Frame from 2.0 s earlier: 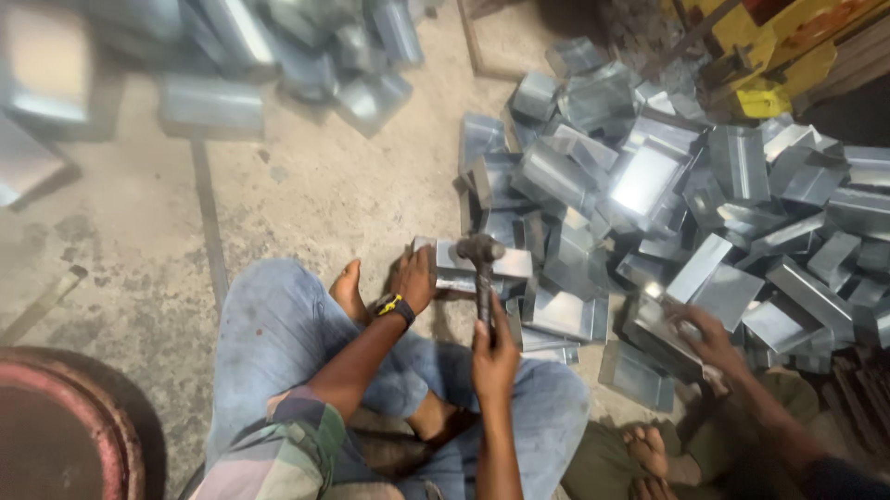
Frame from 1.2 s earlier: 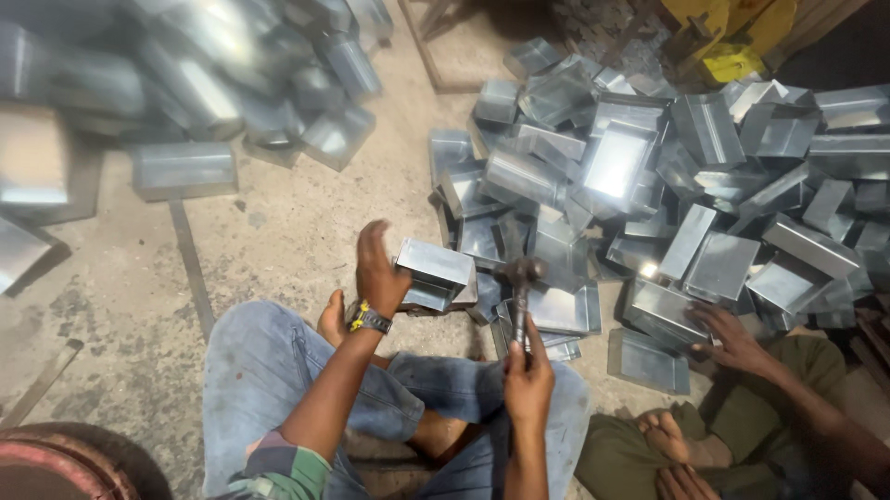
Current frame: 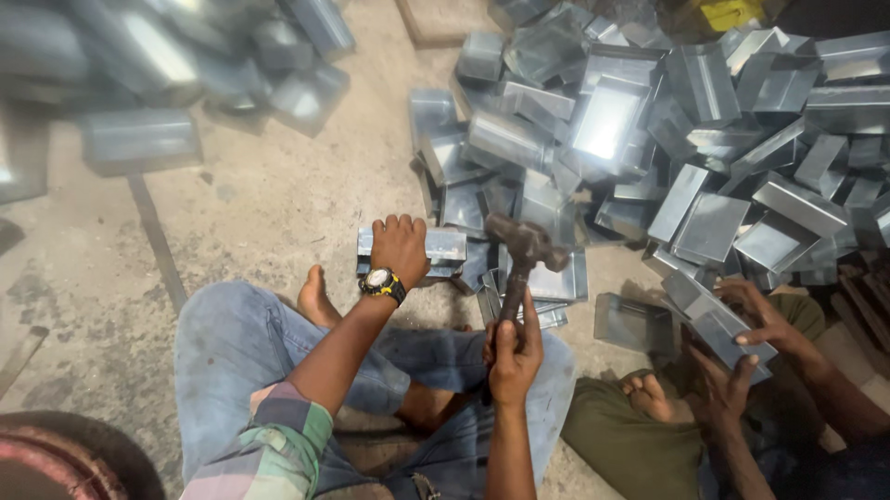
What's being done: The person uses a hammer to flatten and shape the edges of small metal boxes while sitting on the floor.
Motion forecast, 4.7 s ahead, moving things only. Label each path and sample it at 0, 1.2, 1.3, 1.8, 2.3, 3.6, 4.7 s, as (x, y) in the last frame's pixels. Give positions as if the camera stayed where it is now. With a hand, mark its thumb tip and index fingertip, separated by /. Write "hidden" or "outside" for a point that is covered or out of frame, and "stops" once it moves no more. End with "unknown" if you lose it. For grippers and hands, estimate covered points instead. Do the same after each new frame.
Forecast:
ball-peen hammer: (516, 282) (456, 242) (459, 244) (433, 260) (478, 263) (475, 281) (490, 288)
shiny sheet-metal box: (413, 251) (454, 248) (452, 243) (446, 244) (435, 241) (427, 247) (386, 251)
left hand: (417, 251)/(416, 235) (419, 262)/(409, 237) (417, 262)/(409, 239) (411, 259)/(403, 238) (404, 252)/(403, 226) (393, 271)/(378, 254) (366, 271)/(356, 269)
right hand: (505, 323)/(525, 292) (461, 294)/(475, 251) (457, 294)/(473, 251) (446, 314)/(455, 277) (476, 311)/(492, 280) (459, 332)/(481, 301) (478, 325)/(494, 301)

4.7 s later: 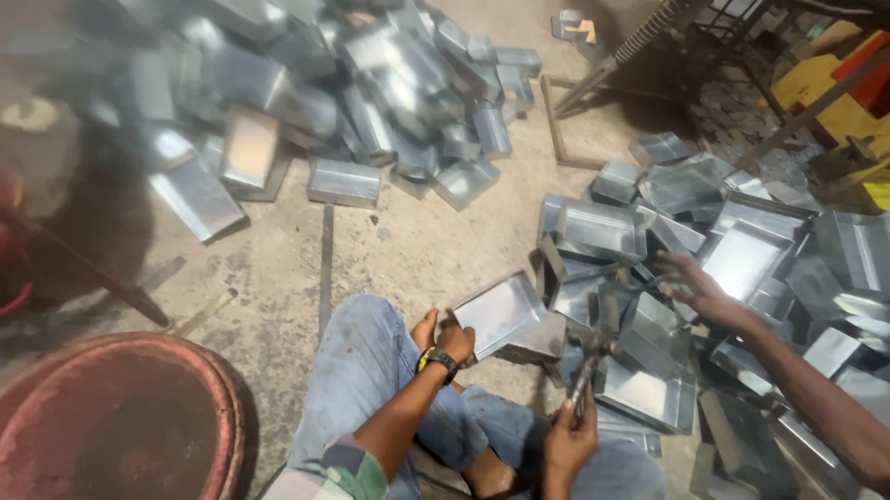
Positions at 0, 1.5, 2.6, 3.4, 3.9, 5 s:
ball-peen hammer: (585, 372) (580, 393) (597, 378) (649, 385) (619, 377) (599, 374)
shiny sheet-metal box: (601, 231) (642, 223) (578, 307) (552, 295) (546, 300) (540, 330)
left hand: (474, 326)/(465, 324) (582, 267)/(587, 248) (511, 340)/(516, 338) (537, 315)/(533, 274) (530, 321)/(530, 279) (515, 311)/(515, 309)
right hand: (565, 403)/(586, 386) (558, 417)/(581, 408) (578, 407)/(597, 394) (616, 411)/(647, 397) (594, 414)/(617, 399) (585, 406)/(604, 392)

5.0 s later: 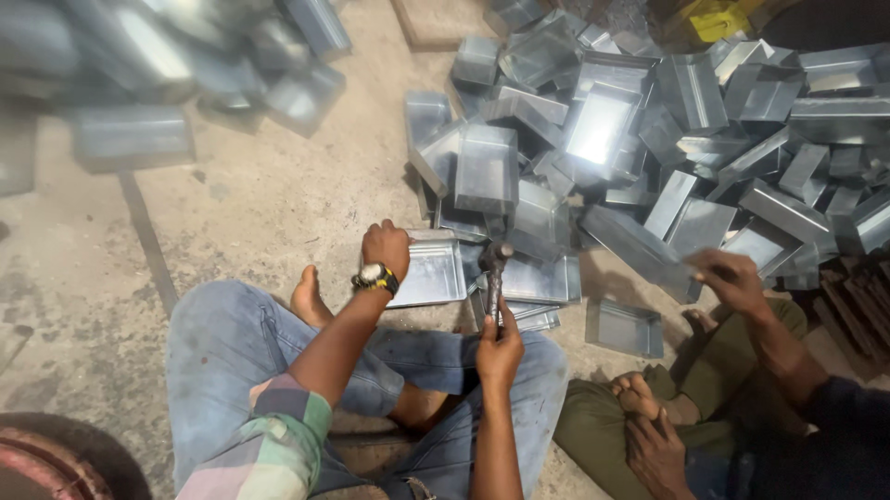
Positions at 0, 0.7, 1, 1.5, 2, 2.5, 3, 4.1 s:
ball-peen hammer: (494, 282) (517, 287) (495, 282) (525, 284) (515, 288) (481, 288) (490, 278) (532, 285)
shiny sheet-metal box: (419, 272) (412, 242) (412, 244) (409, 246) (412, 244) (407, 250) (407, 264) (413, 253)
left hand: (398, 239)/(397, 236) (435, 256)/(414, 201) (434, 258)/(414, 204) (432, 265)/(413, 211) (438, 265)/(420, 233) (436, 271)/(419, 238) (424, 270)/(414, 243) (415, 245)/(418, 237)
right hand: (487, 318)/(502, 298) (501, 335)/(522, 311) (482, 317)/(501, 294) (502, 332)/(524, 308) (495, 334)/(517, 313) (473, 322)/(490, 298) (478, 310)/(494, 287) (514, 332)/(538, 302)

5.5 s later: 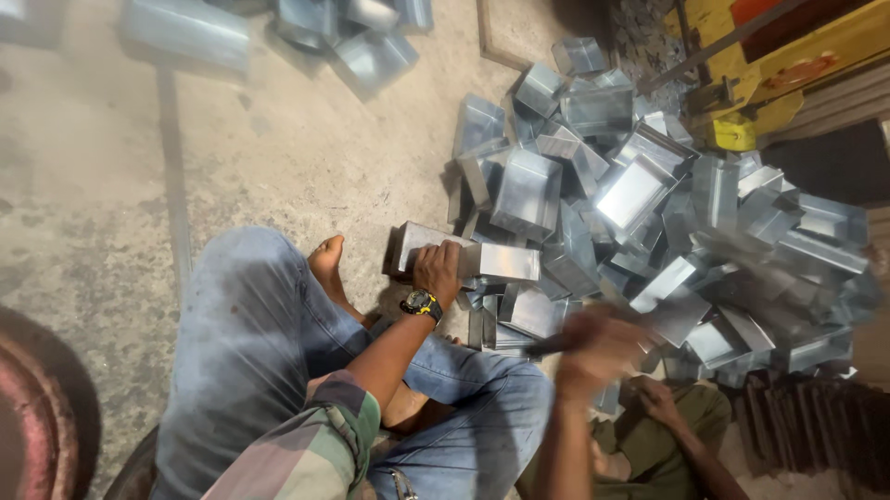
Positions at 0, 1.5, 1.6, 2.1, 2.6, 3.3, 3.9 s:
ball-peen hammer: (654, 312) (567, 310) (595, 316) (527, 315) (563, 329) (570, 348) (491, 308)
shiny sheet-metal box: (498, 264) (478, 255) (454, 259) (444, 263) (469, 266) (425, 304) (409, 322)
left hand: (454, 273)/(454, 251) (453, 247)/(462, 235) (456, 250)/(463, 240) (452, 257)/(458, 249) (428, 262)/(439, 237) (409, 280)/(410, 256) (415, 287)/(420, 299)
right hand: (599, 325)/(586, 301) (555, 347)/(576, 320) (579, 358)/(602, 334) (514, 349)/(532, 329) (545, 368)/(563, 344) (548, 391)/(576, 364) (478, 348)/(502, 317)

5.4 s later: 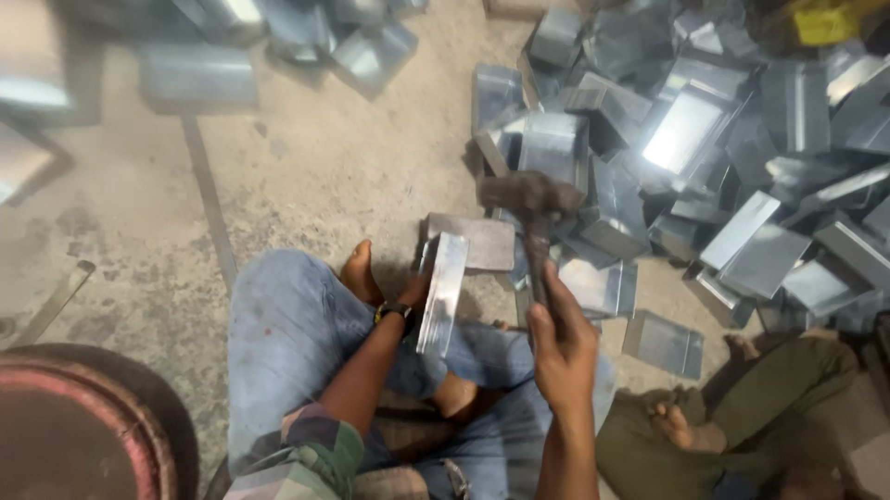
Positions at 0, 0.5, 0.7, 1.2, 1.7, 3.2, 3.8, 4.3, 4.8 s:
ball-peen hammer: (537, 250) (516, 240) (541, 264) (569, 264) (586, 266) (577, 280) (573, 290) (537, 292) (590, 314)
shiny sheet-metal box: (439, 294) (437, 289) (437, 295) (433, 282) (458, 258) (465, 239) stops
left hand: (435, 279)/(431, 253) (431, 278)/(432, 256) (435, 274)/(432, 259) (437, 263)/(428, 269) (435, 230)/(430, 230) (425, 247)/(425, 212) stops
right hand: (536, 309)/(549, 274) (519, 302)/(532, 264) (532, 320)/(549, 285) (548, 323)/(578, 292) (570, 324)/(595, 290) (558, 342)/(585, 310) (552, 344)/(578, 311) (530, 343)/(555, 313) (571, 365)/(599, 331)

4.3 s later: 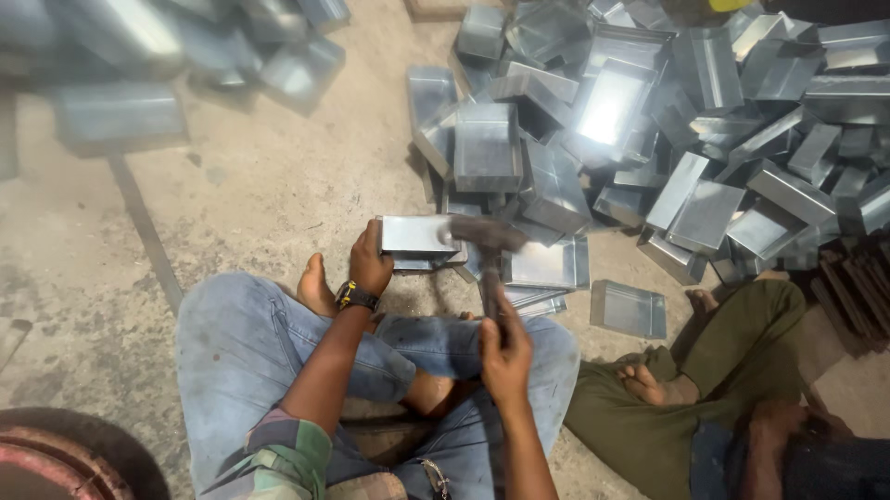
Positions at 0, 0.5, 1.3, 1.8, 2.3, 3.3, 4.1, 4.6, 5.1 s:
ball-peen hammer: (489, 271) (538, 282) (573, 258) (500, 255) (512, 274) (515, 295) (526, 256) (440, 214) (442, 233)
shiny sheet-metal box: (419, 242) (420, 237) (421, 292) (420, 297) (419, 247) (413, 241) (454, 233) stops
left hand: (382, 249)/(378, 217) (383, 248)/(379, 216) (408, 266)/(428, 273) (408, 265)/(424, 272) (384, 253)/(371, 230) (405, 233)/(410, 216) (393, 249)/(389, 223) (393, 244)/(386, 214) (392, 241)/(385, 212)
right hand: (490, 321)/(510, 289) (526, 334)/(549, 298) (538, 314)/(577, 278) (493, 309)/(511, 274) (514, 330)/(528, 296) (506, 333)/(516, 314) (500, 292)/(500, 271) (446, 245)/(458, 221) (437, 259)/(451, 228)

